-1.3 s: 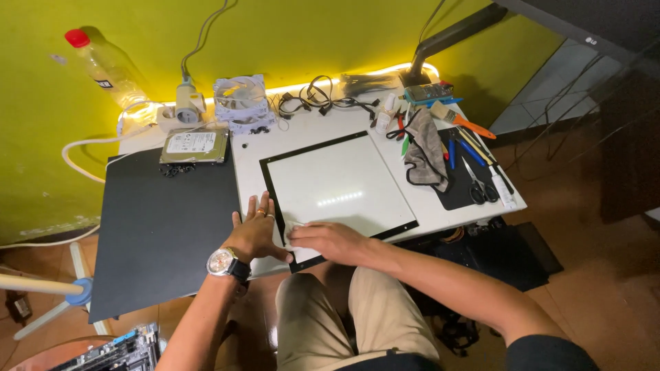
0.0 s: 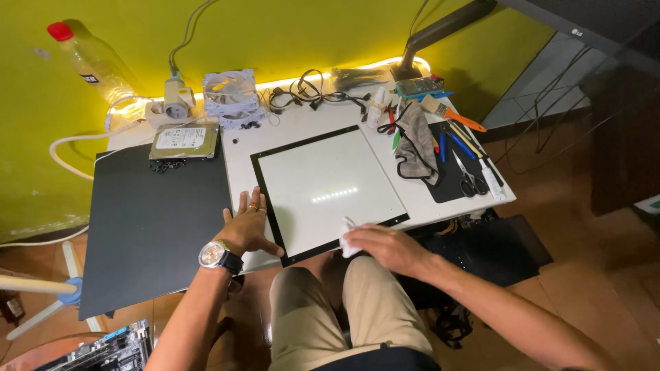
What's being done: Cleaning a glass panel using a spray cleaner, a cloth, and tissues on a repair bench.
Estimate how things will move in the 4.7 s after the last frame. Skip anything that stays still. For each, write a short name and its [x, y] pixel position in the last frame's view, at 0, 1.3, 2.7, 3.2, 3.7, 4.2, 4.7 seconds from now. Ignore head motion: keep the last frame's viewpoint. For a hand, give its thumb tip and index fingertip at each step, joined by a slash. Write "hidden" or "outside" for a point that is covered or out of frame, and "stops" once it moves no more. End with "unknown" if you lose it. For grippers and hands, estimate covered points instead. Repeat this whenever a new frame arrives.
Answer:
crumpled white tissue: [350, 243] [355, 134] [366, 135] [370, 141] [256, 177] [189, 184] [187, 206]
left hand: [284, 259]/[262, 198] [282, 261]/[261, 200] [285, 259]/[262, 199] [286, 256]/[264, 196] [253, 181]/[246, 173] [181, 213]/[169, 195] [236, 206]/[237, 194]
right hand: [358, 246]/[348, 245] [363, 141]/[357, 137] [373, 142]/[371, 146] [377, 143]/[376, 130] [258, 184]/[258, 169] [188, 188]/[179, 176] [306, 162]/[316, 146]

